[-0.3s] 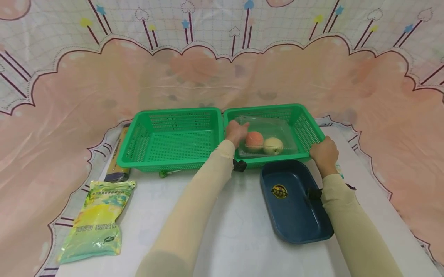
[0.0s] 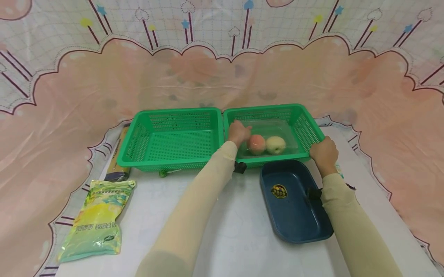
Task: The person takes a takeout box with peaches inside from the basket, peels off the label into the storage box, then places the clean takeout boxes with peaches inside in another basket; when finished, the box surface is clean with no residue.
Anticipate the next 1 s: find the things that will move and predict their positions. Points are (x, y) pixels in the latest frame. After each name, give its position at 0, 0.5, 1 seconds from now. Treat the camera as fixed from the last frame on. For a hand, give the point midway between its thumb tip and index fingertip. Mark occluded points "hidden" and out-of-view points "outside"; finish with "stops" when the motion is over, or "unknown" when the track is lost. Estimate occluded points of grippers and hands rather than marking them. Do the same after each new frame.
left hand: (241, 124) (242, 127) (233, 99)

